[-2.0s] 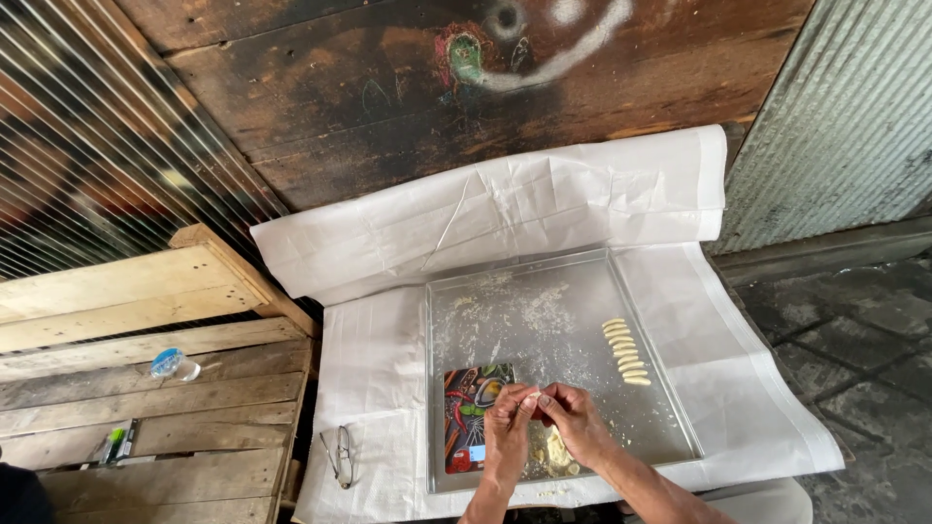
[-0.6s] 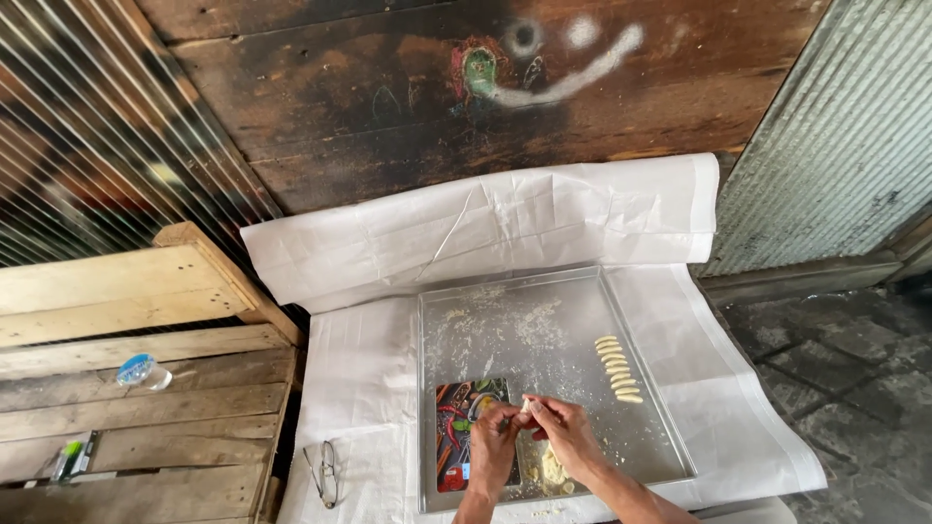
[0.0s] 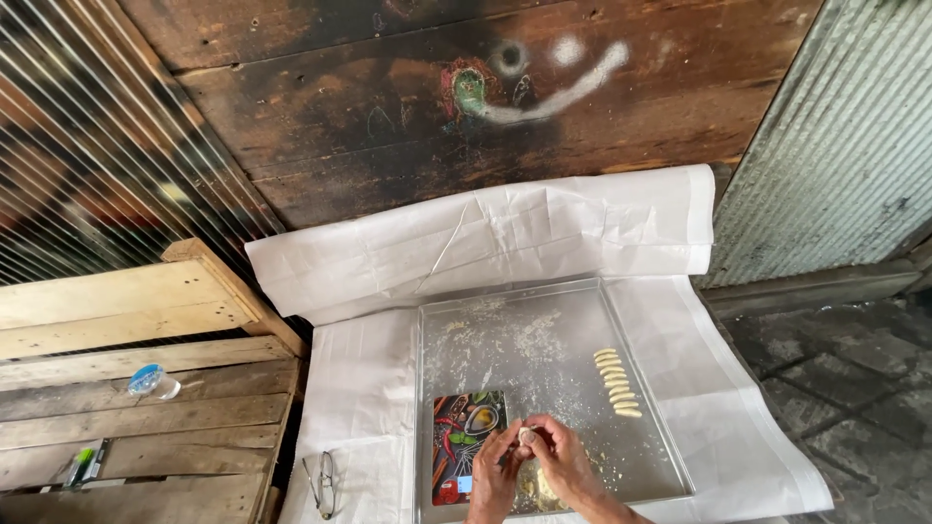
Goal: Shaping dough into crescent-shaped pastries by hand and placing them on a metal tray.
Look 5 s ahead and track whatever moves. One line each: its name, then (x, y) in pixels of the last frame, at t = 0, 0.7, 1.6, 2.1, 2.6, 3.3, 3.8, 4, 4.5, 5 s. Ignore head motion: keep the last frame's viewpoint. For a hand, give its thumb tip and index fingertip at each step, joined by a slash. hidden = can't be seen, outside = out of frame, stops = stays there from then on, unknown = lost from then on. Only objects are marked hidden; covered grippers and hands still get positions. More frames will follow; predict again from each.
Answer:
left hand: (523, 450)/(519, 418) (533, 445)/(545, 450) (520, 443)/(525, 443) (523, 445)/(531, 436) (535, 437)/(540, 442) (524, 439)/(523, 449) (516, 434)/(522, 440) (523, 441)/(527, 438) (516, 438)/(514, 428) (523, 439)/(515, 422)
right hand: (524, 436)/(520, 431) (539, 438)/(536, 444) (527, 434)/(519, 440) (528, 430)/(525, 446) (539, 431)/(533, 435) (537, 439)/(530, 441) (522, 439)/(514, 431) (530, 431)/(522, 436) (527, 441)/(521, 433) (534, 441)/(518, 423)

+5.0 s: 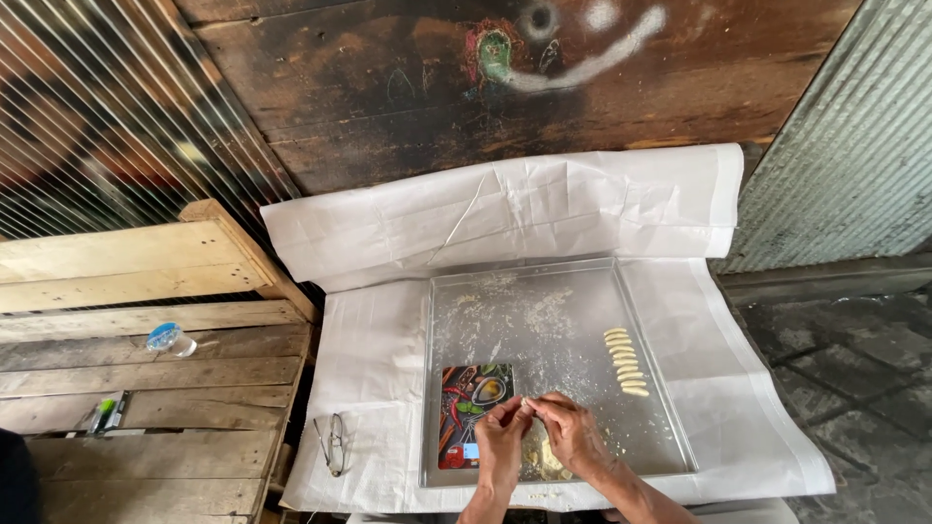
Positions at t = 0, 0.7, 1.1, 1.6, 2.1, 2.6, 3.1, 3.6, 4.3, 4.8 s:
left hand: (531, 412)/(524, 395) (533, 414)/(542, 401) (526, 413)/(525, 416) (528, 414)/(533, 398) (537, 408)/(539, 407) (524, 415)/(535, 419) (542, 420)/(543, 410) (541, 415)/(537, 405) (539, 406)/(540, 398) (545, 417)/(546, 403)
right hand: (541, 415)/(527, 396) (551, 406)/(546, 402) (539, 411)/(535, 405) (532, 420)/(531, 426) (540, 416)/(538, 410) (529, 420)/(536, 415) (545, 411)/(547, 408) (548, 412)/(539, 403) (540, 406)/(535, 407) (547, 411)/(540, 410)

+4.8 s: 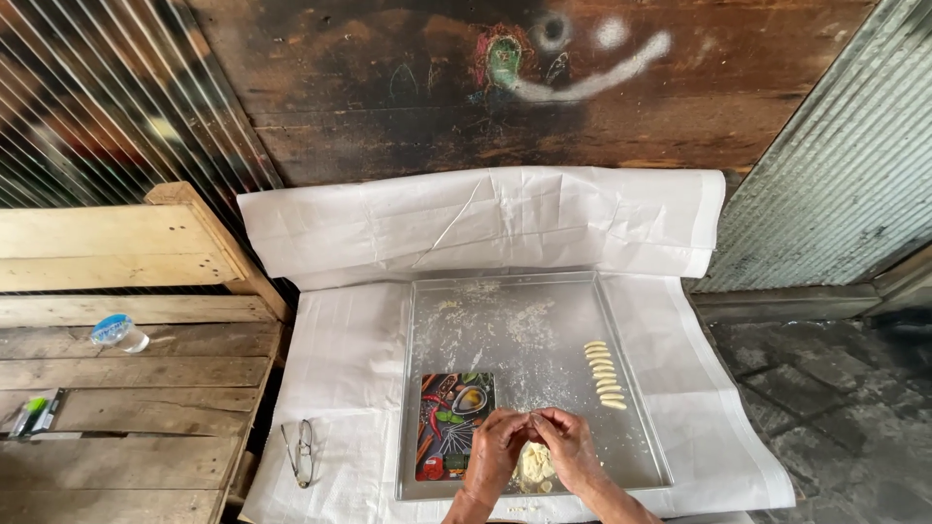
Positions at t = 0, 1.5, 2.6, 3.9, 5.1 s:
small dough piece (crescent pastry): (527, 415) hidden (510, 425) (516, 376) (520, 395)
left hand: (533, 430)/(535, 417) (527, 425)/(537, 404) (513, 424)/(519, 423) (507, 380)/(508, 375) (517, 397)/(518, 390)
right hand: (533, 424)/(525, 423) (532, 414)/(523, 424) (518, 429)/(506, 408) (531, 381)/(517, 372) (535, 393)/(524, 390)

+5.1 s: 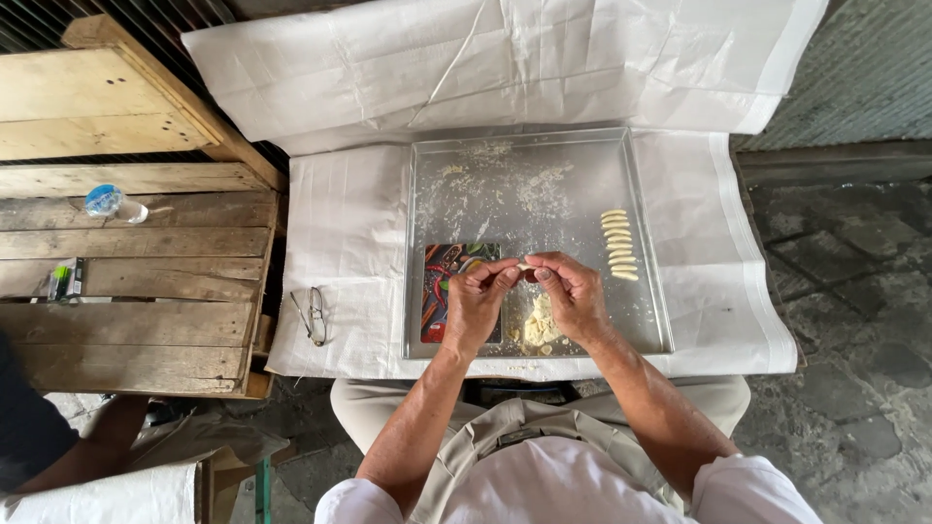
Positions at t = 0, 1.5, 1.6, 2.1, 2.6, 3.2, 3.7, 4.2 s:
small dough piece (crescent pastry): (523, 266) hidden hidden (494, 246) (516, 254) (520, 262) (582, 274) (622, 282)
left hand: (519, 269)/(521, 261) (423, 222)/(479, 173) (428, 229)/(465, 181) (433, 222)/(484, 179) (470, 243)/(509, 204) (519, 269)/(517, 254) (530, 304)/(531, 289) (507, 320)/(508, 309)
right hand: (539, 264)/(528, 261) (462, 256)/(465, 196) (454, 247)/(464, 195) (521, 191)/(507, 123) (532, 258)/(529, 253) (533, 269)/(528, 264) (589, 290)/(588, 287) (630, 286)/(631, 283)

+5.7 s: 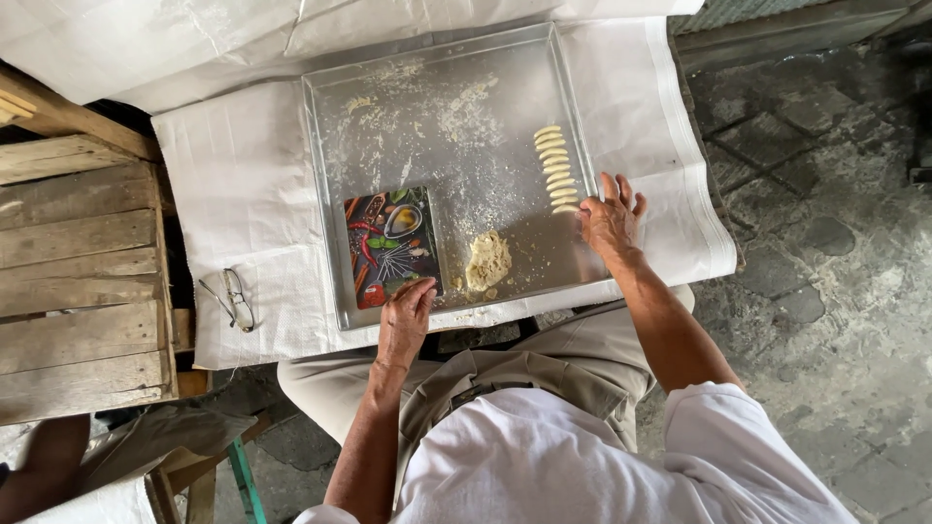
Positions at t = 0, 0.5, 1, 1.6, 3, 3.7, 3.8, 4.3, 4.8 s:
small dough piece: hidden hidden hidden hidden (459, 268) (388, 243) (383, 243) stops
large lump of pale yellow dough: (486, 261) (493, 256) (489, 257) (489, 257) (455, 276) stops
left hand: (434, 289)/(437, 281) (502, 276)/(490, 238) (494, 268)/(489, 244) (498, 268)/(489, 241) (453, 259)/(460, 257) (391, 241)/(388, 236) (380, 240)/(378, 232) (346, 257)/(343, 247) (363, 270)/(355, 258)
right hand: (583, 215)/(586, 209) (525, 249)/(521, 246) (499, 258)/(500, 256) (504, 254)/(499, 250) (472, 263)/(469, 260) (511, 264)/(503, 262) (509, 263)/(501, 261) (492, 264)/(490, 260) (514, 258)/(499, 253)

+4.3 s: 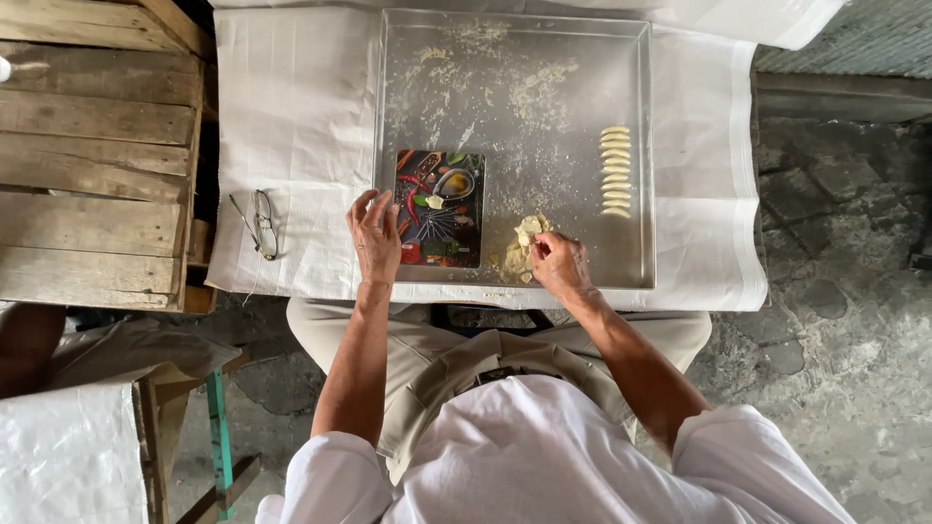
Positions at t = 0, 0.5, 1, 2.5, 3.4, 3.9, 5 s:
small dough piece: (434, 201) (434, 201) (434, 201) hidden (537, 233) (521, 240) (532, 207)
left hand: (396, 204)/(394, 193) (413, 221)/(408, 207) (544, 266)/(549, 249) (513, 242)/(517, 240) (540, 243)/(541, 235) (511, 248)/(531, 232) (533, 213)/(536, 222)
right hand: (532, 247)/(532, 242) (559, 246)/(546, 237) (545, 254)/(542, 253) (509, 232)/(506, 229) (535, 225)/(535, 232) (522, 246)/(521, 231) (540, 208)/(532, 202)

